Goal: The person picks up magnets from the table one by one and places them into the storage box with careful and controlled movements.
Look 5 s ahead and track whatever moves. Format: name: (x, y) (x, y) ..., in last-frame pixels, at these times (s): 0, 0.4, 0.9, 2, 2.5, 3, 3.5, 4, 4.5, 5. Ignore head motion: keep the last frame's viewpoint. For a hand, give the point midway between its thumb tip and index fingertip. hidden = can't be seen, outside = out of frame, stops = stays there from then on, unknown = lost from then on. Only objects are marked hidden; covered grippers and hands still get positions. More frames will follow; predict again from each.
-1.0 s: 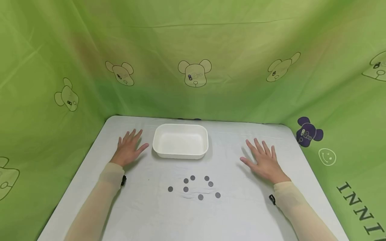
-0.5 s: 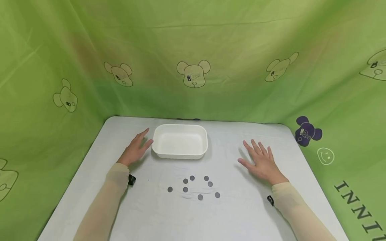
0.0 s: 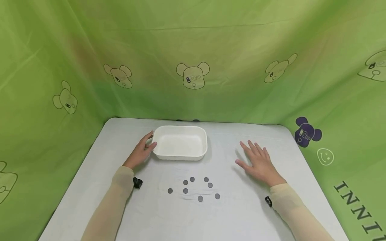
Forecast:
small dark round magnet: (206, 179) (206, 179) (206, 179) (206, 179) (206, 179) (206, 179) (206, 180) (205, 180) (204, 180) (200, 172)
right hand: (249, 151) (245, 152) (235, 155) (218, 175) (215, 180) (217, 180) (216, 181) (214, 181) (213, 181) (211, 173)

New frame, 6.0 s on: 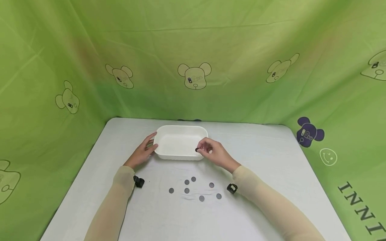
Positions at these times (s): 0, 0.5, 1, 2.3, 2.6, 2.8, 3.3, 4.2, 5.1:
small dark round magnet: (197, 149) (193, 144) (190, 141) (184, 139) (184, 141) (184, 141) (185, 144) stops
right hand: (208, 150) (204, 144) (201, 141) (195, 139) (195, 140) (195, 140) (195, 143) (195, 144) (194, 137)

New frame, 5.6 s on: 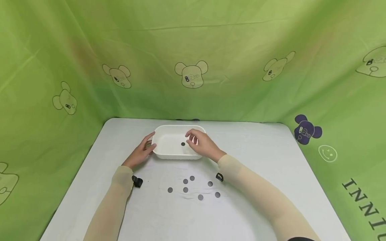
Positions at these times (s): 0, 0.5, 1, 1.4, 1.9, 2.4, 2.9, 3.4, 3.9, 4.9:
right hand: (197, 139) (208, 146) (216, 159) (220, 172) (221, 180) (222, 183) (222, 184) (221, 184) (219, 185) (216, 182)

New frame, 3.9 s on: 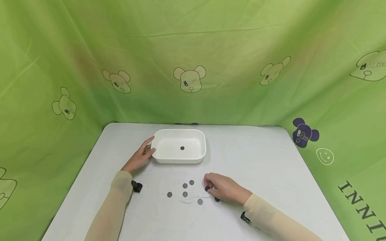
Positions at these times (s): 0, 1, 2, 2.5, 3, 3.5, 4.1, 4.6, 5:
small dark round magnet: (207, 189) (204, 185) (199, 162) (195, 152) (192, 146) (190, 144) (185, 145) (182, 148) (182, 149)
right hand: (218, 188) (215, 186) (209, 164) (206, 153) (203, 147) (201, 145) (196, 146) (192, 149) (193, 149)

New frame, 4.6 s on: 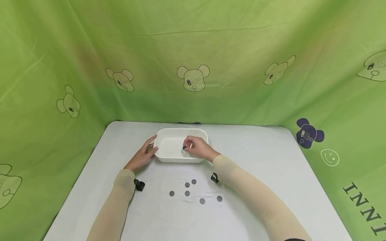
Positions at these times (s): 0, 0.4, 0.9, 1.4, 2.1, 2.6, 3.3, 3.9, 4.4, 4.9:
right hand: (195, 148) (196, 149) (196, 151) (197, 153) (197, 152) (197, 152) (195, 143) (204, 143) (214, 151) (221, 165)

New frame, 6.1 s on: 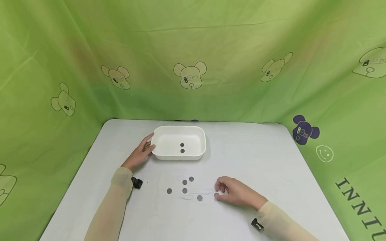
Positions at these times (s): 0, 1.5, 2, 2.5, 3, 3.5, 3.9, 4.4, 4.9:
small dark round magnet: (217, 195) (215, 196) (213, 197) (210, 192) (207, 183) (204, 174) (202, 165) (200, 156) (196, 148)
right hand: (227, 193) (226, 196) (224, 197) (220, 193) (218, 183) (214, 175) (212, 166) (211, 157) (207, 148)

